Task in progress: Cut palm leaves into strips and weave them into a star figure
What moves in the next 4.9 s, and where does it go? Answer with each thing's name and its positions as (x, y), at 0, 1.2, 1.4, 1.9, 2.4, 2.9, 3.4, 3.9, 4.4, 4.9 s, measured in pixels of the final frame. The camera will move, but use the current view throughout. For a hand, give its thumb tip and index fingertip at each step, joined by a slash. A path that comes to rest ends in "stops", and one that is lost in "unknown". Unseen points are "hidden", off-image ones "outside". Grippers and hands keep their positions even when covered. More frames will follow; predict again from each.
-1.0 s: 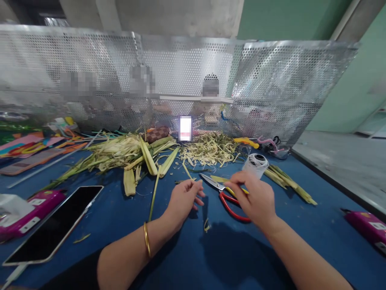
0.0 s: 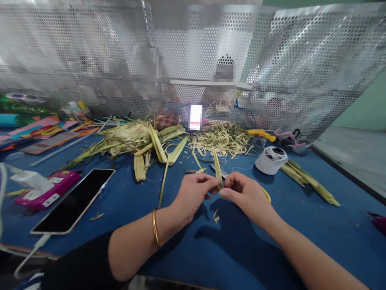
left hand: (222, 180)/(221, 187) (221, 189)/(218, 184) (225, 194)/(224, 189) (221, 188)/(222, 178) (222, 193)/(225, 179) (221, 180)/(221, 183) (226, 183)/(221, 186) (226, 183)/(225, 185) (224, 181)/(223, 186) (221, 180)/(219, 185)
right hand: (218, 189)/(227, 191) (221, 182)/(224, 195) (222, 182)/(224, 193) (226, 188)/(218, 188) (223, 190)/(219, 191) (224, 196)/(217, 198) (225, 189)/(221, 192) (225, 184)/(228, 189) (223, 184)/(226, 191) (223, 182)/(222, 191)

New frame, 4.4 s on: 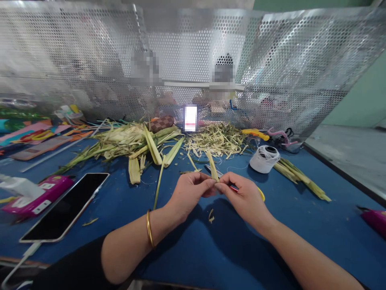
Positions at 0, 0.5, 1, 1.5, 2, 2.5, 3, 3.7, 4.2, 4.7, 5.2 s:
left hand: (217, 181)/(216, 186) (215, 180)/(212, 185) (222, 184)/(213, 187) (218, 178)/(211, 185) (218, 184)/(214, 188) (217, 180)/(214, 181) (218, 184)/(216, 183) (216, 184)/(210, 186) (216, 187)/(214, 189) (216, 190)/(214, 191) (220, 184)/(218, 189)

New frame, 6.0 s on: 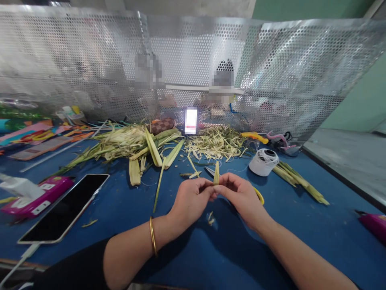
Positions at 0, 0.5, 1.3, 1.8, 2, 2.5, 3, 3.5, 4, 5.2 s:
left hand: (216, 188)/(218, 196) (219, 191)/(217, 200) (215, 188)/(213, 195) (217, 184)/(216, 190) (217, 184)/(219, 192) (220, 186)/(218, 191) (218, 187)/(214, 193) (216, 186)/(212, 190) (217, 184)/(214, 186) (217, 185)/(213, 186)

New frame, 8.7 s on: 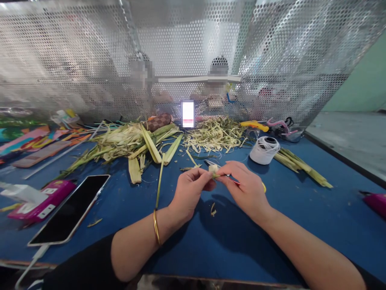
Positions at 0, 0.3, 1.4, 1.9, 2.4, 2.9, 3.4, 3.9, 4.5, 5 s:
short pale green palm leaf strip: (213, 171) (214, 172) (215, 174) (215, 176) (217, 174) (218, 183) (309, 133) (229, 170) (209, 166) (208, 169)
crossed woven palm leaf piece: (195, 165) (195, 165) (195, 165) (195, 165) (195, 165) (195, 165) (195, 165) (198, 167) (204, 165) (204, 169)
left hand: (215, 172)/(213, 181) (216, 173)/(214, 176) (215, 172)/(212, 180) (216, 174)/(214, 177) (216, 174)/(214, 177) (217, 183)/(217, 186) (192, 161)/(190, 165) (203, 164)/(199, 168) (207, 166)/(206, 164) (208, 167)/(211, 168)
right hand: (220, 176)/(217, 180) (219, 175)/(218, 178) (221, 176)/(215, 174) (220, 174)/(219, 176) (221, 167)/(219, 168) (215, 184)/(217, 187) (307, 134)/(307, 136) (230, 168)/(230, 175) (209, 167)/(207, 171) (210, 168)/(210, 172)

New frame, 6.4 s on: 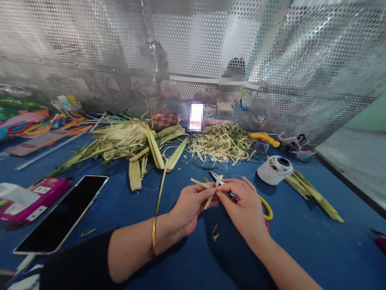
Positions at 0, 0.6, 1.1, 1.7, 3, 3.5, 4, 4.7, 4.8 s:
left hand: (219, 190)/(219, 187) (216, 188)/(214, 185) (217, 188)/(215, 187) (220, 186)/(218, 191) (221, 194)/(213, 193) (226, 198)/(216, 192) (225, 193)/(218, 196) stops
right hand: (219, 191)/(216, 193) (213, 201)/(203, 200) (214, 198)/(206, 199) (216, 189)/(219, 192) (220, 193)/(216, 194) (220, 194)/(217, 199) (223, 192)/(220, 198) stops

